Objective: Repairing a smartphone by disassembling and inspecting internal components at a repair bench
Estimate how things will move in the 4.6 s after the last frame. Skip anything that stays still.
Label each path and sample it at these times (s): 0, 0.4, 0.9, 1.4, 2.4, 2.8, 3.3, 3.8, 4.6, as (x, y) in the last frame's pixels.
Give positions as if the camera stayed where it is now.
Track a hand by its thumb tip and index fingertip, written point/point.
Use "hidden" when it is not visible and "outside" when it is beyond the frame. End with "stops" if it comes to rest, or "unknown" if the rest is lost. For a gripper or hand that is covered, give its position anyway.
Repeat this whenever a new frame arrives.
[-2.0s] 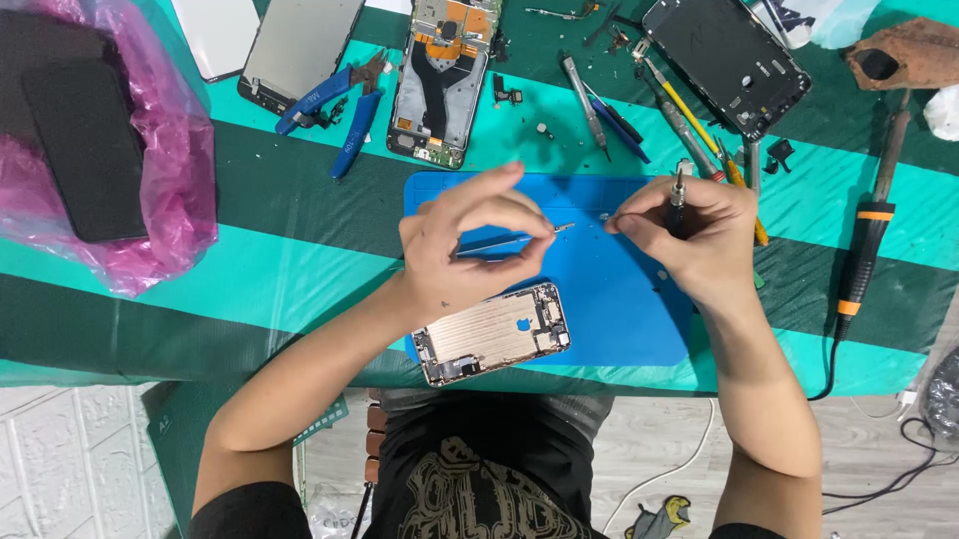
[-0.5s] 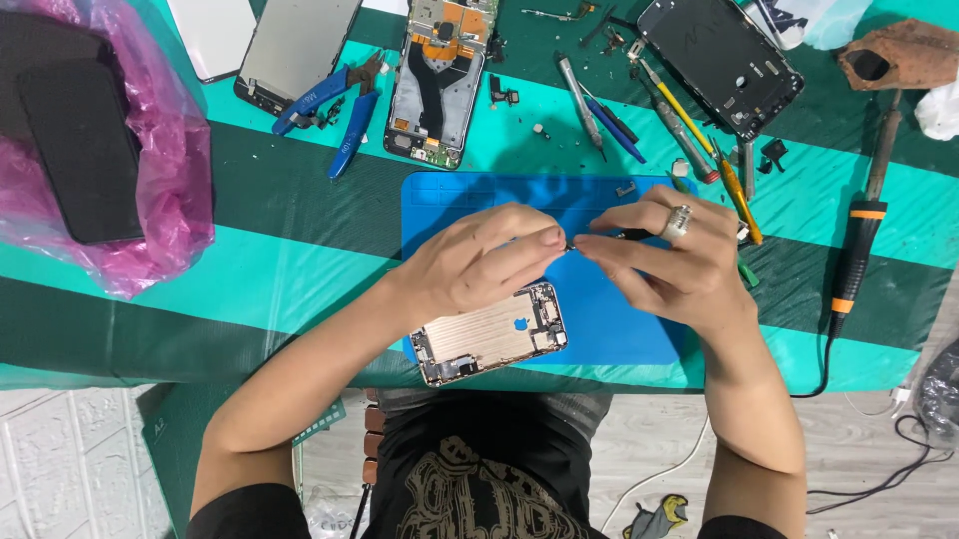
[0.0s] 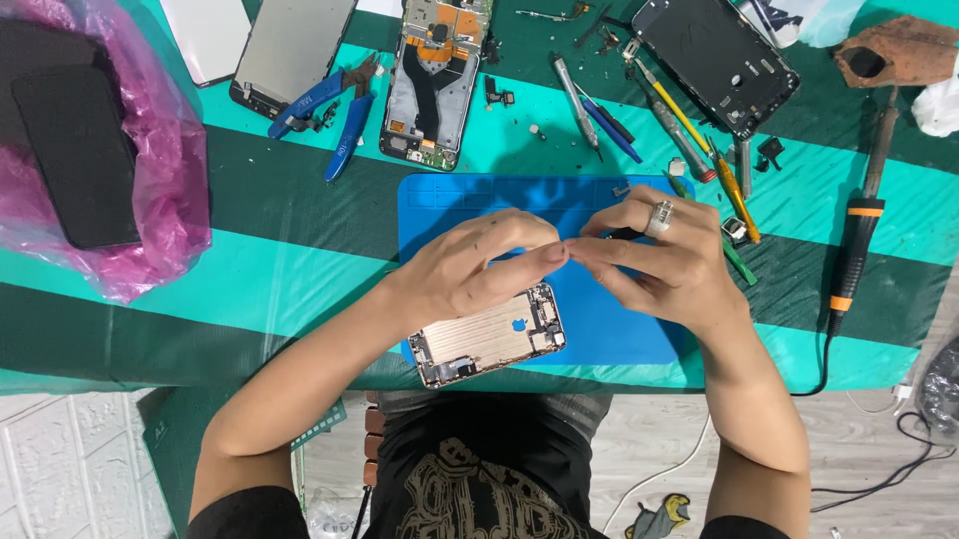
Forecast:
black precision screwdriver: (622, 235) hidden hidden hidden hidden hidden (656, 251) (644, 256) hidden
left hand: (539, 254)/(571, 254) (552, 276)/(591, 301) (560, 277)/(593, 280) (516, 197)/(529, 108) (523, 191)/(531, 182) (519, 197)/(529, 181) (575, 256)/(577, 231) (585, 259)/(590, 261) (581, 258)/(591, 266)
right hand: (575, 244)/(569, 258) (570, 251)/(569, 265) (571, 250)/(570, 267) (600, 232)/(611, 237) (637, 246)/(621, 239) (627, 240)/(617, 239) (616, 257)/(608, 250) (592, 258)/(592, 256) (601, 257)/(605, 269)

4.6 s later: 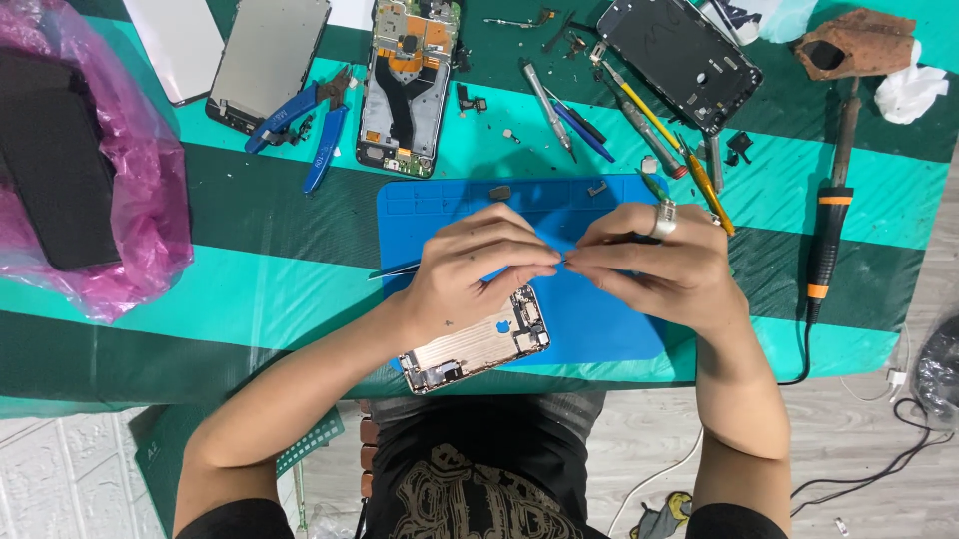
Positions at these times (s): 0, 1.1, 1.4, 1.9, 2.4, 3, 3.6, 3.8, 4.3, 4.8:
gold phone rear housing: (475, 340) (475, 340) (475, 340) (475, 340) (475, 340) (475, 340) (479, 338) (492, 333) (557, 221) (556, 232)
black precision screwdriver: hidden (607, 250) (605, 246) hidden hidden hidden (623, 225) (632, 230) (674, 236) (589, 218)
left hand: (551, 257)/(561, 265) (545, 250)/(562, 263) (542, 246)/(556, 258) (545, 243)/(558, 255) (548, 247)/(560, 246) (557, 266)/(561, 230) (470, 375)/(480, 300) (501, 390)/(496, 279) (523, 212)/(539, 162) (528, 217)/(534, 173)
right hand: (572, 255)/(576, 267) (570, 246)/(567, 270) (569, 243)/(566, 261) (568, 236)/(566, 262) (568, 242)/(569, 259) (563, 242)/(567, 256) (589, 212)/(585, 204) (602, 219)/(597, 204) (629, 214)/(637, 212) (570, 213)/(573, 224)

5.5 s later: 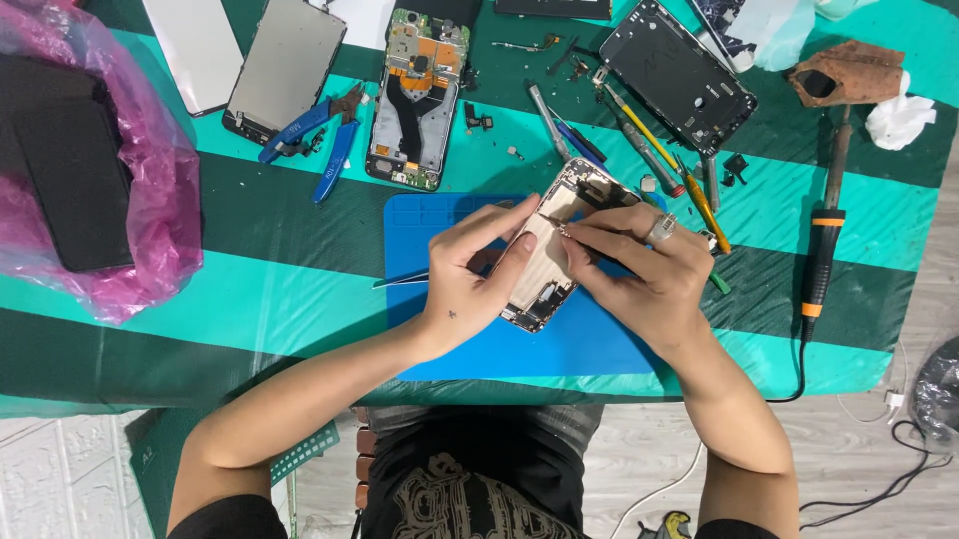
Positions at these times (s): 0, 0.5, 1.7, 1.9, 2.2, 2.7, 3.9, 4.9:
gold phone rear housing: (557, 246) (558, 245) (555, 242) (553, 242) (550, 239) (537, 225) (539, 237) (537, 237)
left hand: (530, 235)/(533, 197) (529, 238)/(532, 197) (520, 239)/(524, 200) (519, 240)/(519, 200) (511, 240)/(507, 197) (497, 232)/(487, 189) (507, 243)/(496, 206) (496, 240)/(487, 203)
right hand: (561, 229)/(562, 237) (562, 230)/(564, 236) (570, 223)/(569, 223) (568, 233)/(565, 221) (574, 231)/(583, 228) (576, 230)/(591, 226) (588, 235)/(596, 222) (568, 239)/(584, 233)

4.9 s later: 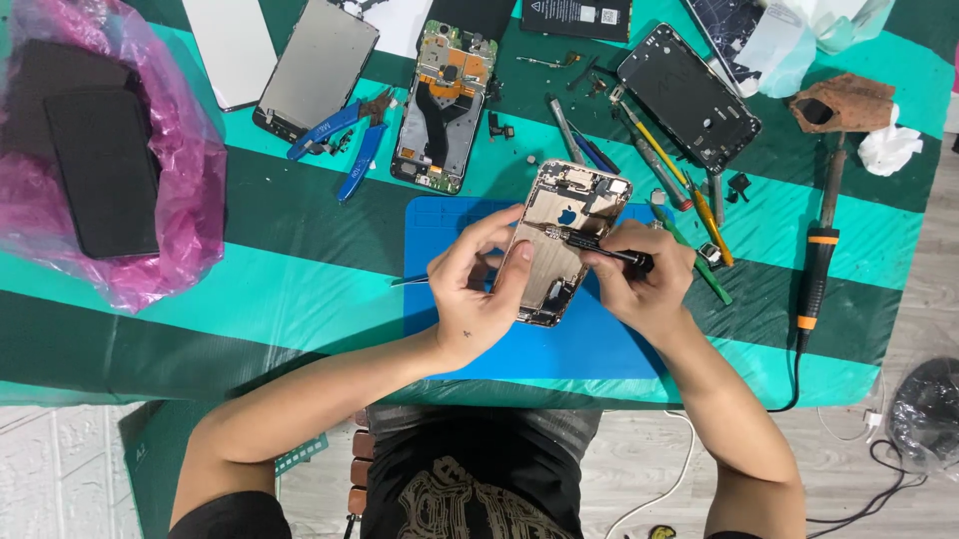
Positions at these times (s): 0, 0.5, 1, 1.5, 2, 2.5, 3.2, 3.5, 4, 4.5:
left hand: (519, 245)/(514, 209) (521, 247)/(507, 210) (516, 249)/(516, 218) (521, 249)/(516, 219) (521, 249)/(517, 216) (525, 251)/(520, 221) (526, 254)/(522, 224) stops

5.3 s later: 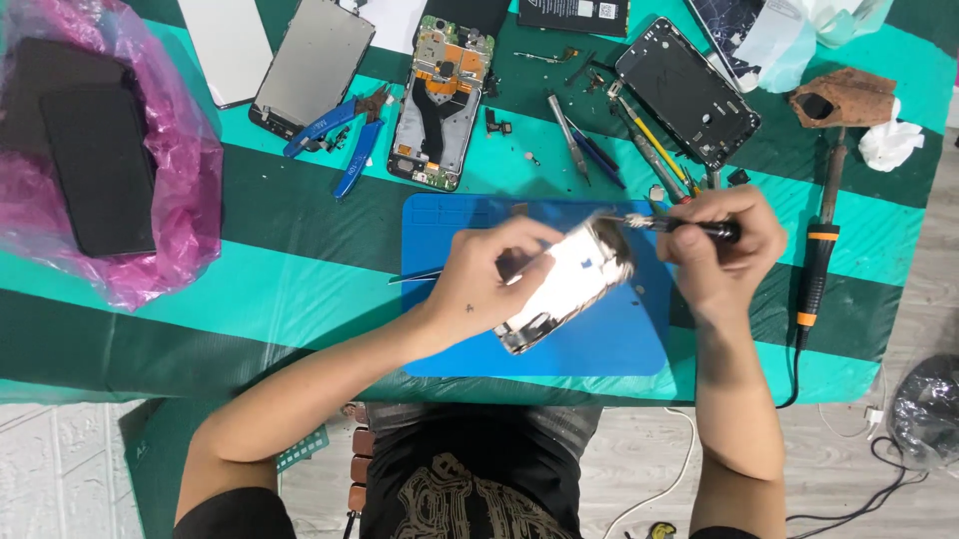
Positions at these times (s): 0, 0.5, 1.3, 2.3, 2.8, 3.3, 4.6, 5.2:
gold phone rear housing: (565, 284) (538, 313) stops
black precision screwdriver: (671, 225) (624, 203) (620, 214) (641, 213) (652, 199) (645, 204) (720, 140) (694, 150)
left hand: (547, 259)/(561, 244) (542, 284)/(529, 289) (548, 239)/(551, 219) (557, 250)/(560, 224) outside outside (554, 252)/(541, 256) (557, 241)/(555, 250)
right hand: (681, 220)/(693, 219) (627, 197)/(633, 195) (620, 213)/(615, 208) (640, 217)/(633, 206) (650, 206)/(646, 199) (643, 210)/(640, 202) (739, 164)/(718, 135) (714, 167)/(694, 145)

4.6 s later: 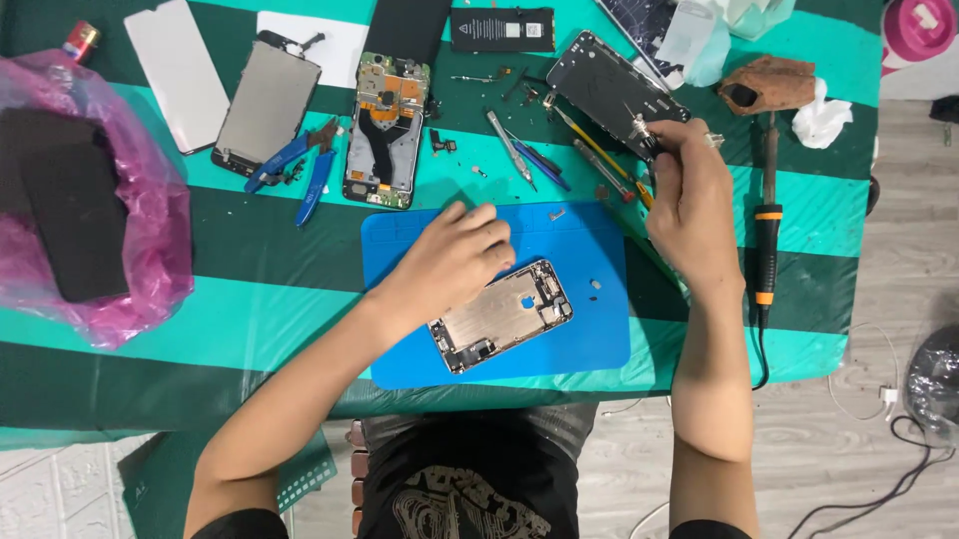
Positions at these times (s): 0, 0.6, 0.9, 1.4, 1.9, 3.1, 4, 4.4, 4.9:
black precision screwdriver: (647, 136) (627, 148) (634, 147) (607, 164) (584, 200) (561, 200) (550, 215) stops
left hand: (510, 257)/(499, 261) (511, 246)/(509, 254) (505, 228)/(502, 232) (485, 208)/(492, 208) (501, 248)/(511, 233) (496, 246)/(492, 213) (519, 226)/(501, 220) (514, 226)/(505, 220) (513, 227)/(509, 223)
right hand: (668, 157)/(644, 132) (648, 162)/(626, 143) (651, 157)/(634, 140) (623, 176)/(595, 159) (599, 201)/(574, 194) (579, 185)/(557, 191) (566, 206)/(544, 204) stops

